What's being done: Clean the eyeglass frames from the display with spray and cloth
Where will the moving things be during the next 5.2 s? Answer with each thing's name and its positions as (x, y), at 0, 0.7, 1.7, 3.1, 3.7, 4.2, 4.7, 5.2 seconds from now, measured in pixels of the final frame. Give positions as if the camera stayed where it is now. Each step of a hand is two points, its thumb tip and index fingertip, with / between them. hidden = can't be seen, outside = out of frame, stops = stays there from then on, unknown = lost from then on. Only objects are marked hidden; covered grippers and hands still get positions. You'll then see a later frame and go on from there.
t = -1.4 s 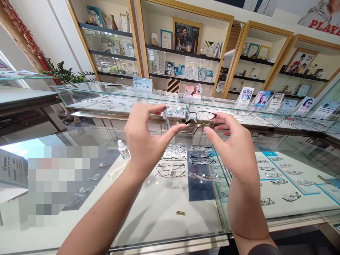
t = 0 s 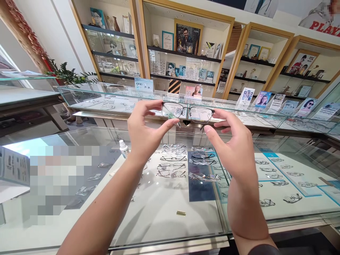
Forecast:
thin black-framed eyeglasses: (188, 112) (188, 111) (187, 112) (189, 114) (188, 116) (188, 126) (191, 128) (193, 127)
left hand: (179, 120)/(164, 103) (179, 120)/(166, 102) (181, 120)/(164, 100) (183, 122)/(169, 103) (181, 124)/(172, 105) (186, 132)/(186, 113) (191, 135)/(187, 111) (189, 131)/(180, 109)
right hand: (208, 128)/(211, 110) (208, 125)/(210, 111) (215, 119)/(213, 115) (217, 113)/(217, 113) (211, 118)/(208, 115) (197, 127)/(196, 131) (195, 129)/(197, 133) (195, 127)/(197, 130)

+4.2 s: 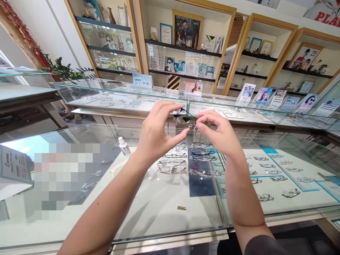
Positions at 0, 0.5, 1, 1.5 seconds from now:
left hand: (186, 128)/(186, 108) (191, 132)/(187, 106) (189, 127)/(180, 104) (193, 125)/(192, 126)
right hand: (197, 124)/(196, 127) (195, 125)/(197, 130) (195, 124)/(197, 127) (193, 122)/(189, 123)

